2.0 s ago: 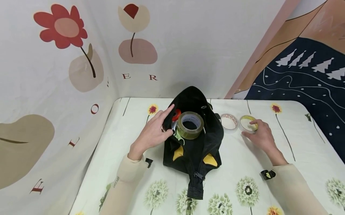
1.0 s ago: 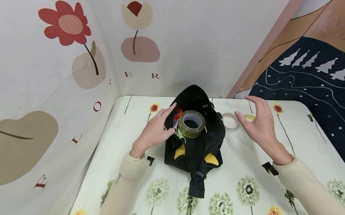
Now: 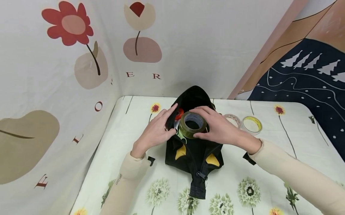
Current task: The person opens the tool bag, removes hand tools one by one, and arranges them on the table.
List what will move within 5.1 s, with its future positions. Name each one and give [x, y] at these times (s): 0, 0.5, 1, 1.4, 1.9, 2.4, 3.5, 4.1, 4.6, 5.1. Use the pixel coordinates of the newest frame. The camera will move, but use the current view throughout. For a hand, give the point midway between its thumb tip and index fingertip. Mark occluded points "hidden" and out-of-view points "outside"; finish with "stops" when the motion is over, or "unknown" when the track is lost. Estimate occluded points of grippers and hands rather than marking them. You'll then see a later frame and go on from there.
large clear packing tape roll: [192, 124] [191, 124] [191, 124] [191, 124] [191, 124] [190, 125] [191, 123] [200, 122] [217, 116] [239, 112]
right hand: [188, 123] [184, 123] [186, 121] [185, 121] [186, 122] [184, 123] [185, 121] [195, 119] [213, 116] [235, 111]

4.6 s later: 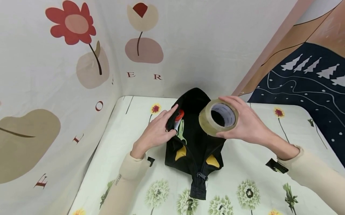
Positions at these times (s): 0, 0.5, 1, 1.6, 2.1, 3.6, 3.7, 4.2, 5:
large clear packing tape roll: [218, 118] [239, 114] [260, 114] [275, 117] [278, 120] [275, 127] stops
right hand: [214, 117] [235, 113] [258, 112] [276, 112] [279, 117] [274, 125] [274, 125] [274, 124] [274, 100]

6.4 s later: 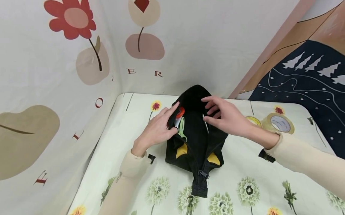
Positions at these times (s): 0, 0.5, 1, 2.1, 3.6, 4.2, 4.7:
black and silver utility knife: [206, 124] [206, 124] [206, 124] [206, 124] [200, 123] [198, 122] [195, 123]
right hand: [199, 109] [189, 118] [193, 121] [197, 124] [193, 123] [194, 124] [191, 125]

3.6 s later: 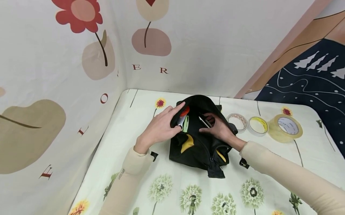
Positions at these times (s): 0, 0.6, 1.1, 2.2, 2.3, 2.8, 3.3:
black and silver utility knife: [205, 122] [203, 121] [200, 122] [206, 112] [211, 110] [241, 103] [277, 107]
right hand: [198, 122] [199, 123] [196, 124] [202, 111] [206, 109] [237, 100] [272, 99]

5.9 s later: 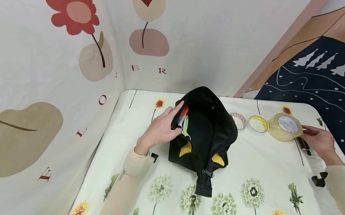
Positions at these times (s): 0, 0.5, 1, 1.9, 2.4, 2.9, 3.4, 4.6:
right hand: [302, 131] [316, 123] [317, 101] [230, 95] [189, 105] [181, 112] [181, 119] [184, 130]

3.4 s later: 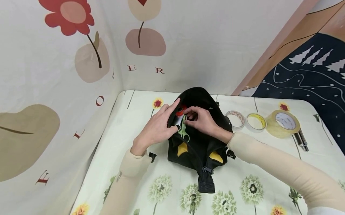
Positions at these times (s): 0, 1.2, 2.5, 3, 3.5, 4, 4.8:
light green scissors: [183, 129] [184, 129] [191, 129] [195, 123] [210, 115] [235, 112] [286, 113]
right hand: [180, 118] [182, 130] [191, 129] [197, 125] [212, 118] [238, 116] [289, 117]

